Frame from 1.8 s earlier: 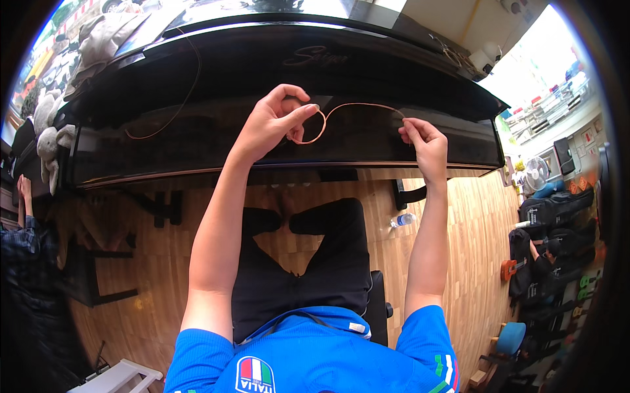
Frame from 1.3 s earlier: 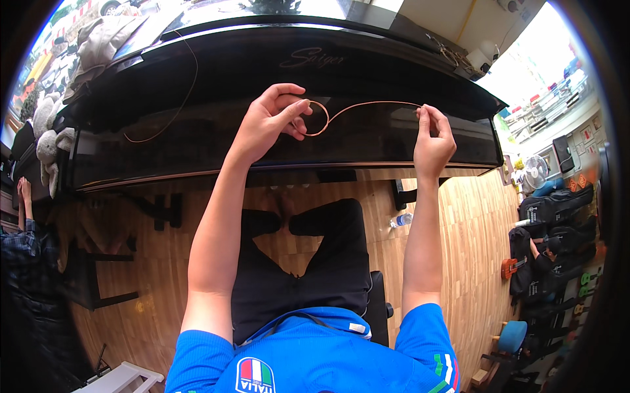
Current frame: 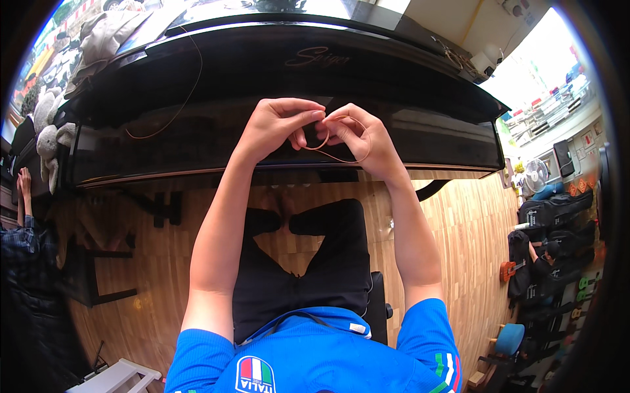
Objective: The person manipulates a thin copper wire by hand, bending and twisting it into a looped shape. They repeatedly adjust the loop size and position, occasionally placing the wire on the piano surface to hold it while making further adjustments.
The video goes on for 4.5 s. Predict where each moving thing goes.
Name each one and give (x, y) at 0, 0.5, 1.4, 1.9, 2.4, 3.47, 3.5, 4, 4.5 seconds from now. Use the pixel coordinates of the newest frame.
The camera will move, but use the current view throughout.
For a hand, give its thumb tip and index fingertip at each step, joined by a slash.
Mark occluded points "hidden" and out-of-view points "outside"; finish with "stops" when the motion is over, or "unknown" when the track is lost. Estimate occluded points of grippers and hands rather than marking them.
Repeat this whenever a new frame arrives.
coiled thin copper wire: (319, 137) (317, 134) (317, 121) (322, 137) (322, 144) (323, 128) (323, 126) (325, 139) (323, 148)
left hand: (317, 113)/(321, 109) (319, 115)/(322, 109) (317, 115)/(322, 102) (324, 127)/(330, 120) (323, 129)/(325, 122) (319, 118)/(325, 109) (319, 116)/(324, 106) (322, 126)/(327, 116) (324, 129)/(327, 126)
right hand: (328, 126)/(324, 118) (357, 127)/(351, 118) (385, 92)/(383, 86) (337, 105)/(332, 100) (332, 131)/(331, 132) (380, 110)/(379, 104) (381, 110)/(381, 105) (370, 100)/(372, 94) (335, 132)/(334, 126)

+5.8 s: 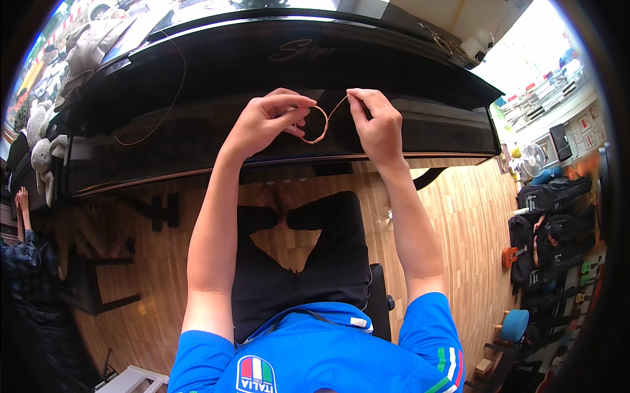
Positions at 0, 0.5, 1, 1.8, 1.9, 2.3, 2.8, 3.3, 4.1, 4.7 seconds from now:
coiled thin copper wire: (312, 125) (304, 128) (301, 136) (302, 130) (303, 129) (322, 116) (299, 106) (295, 100) outside (271, 1)
left hand: (306, 109)/(314, 104) (307, 115)/(313, 112) (308, 117)/(313, 111) (304, 111)/(309, 109) (305, 112)/(310, 108) (304, 107)/(306, 93) (296, 97)/(304, 91) (283, 89)/(294, 87) outside outside/(138, 3)
right hand: (353, 98)/(353, 90) (324, 108)/(322, 98) (317, 128)/(319, 131) (326, 115)/(321, 107) (327, 109)/(322, 103) (317, 104)/(314, 98) (316, 106)/(314, 98) (329, 98)/(323, 93) (331, 96)/(325, 94) (335, 95)/(327, 95)

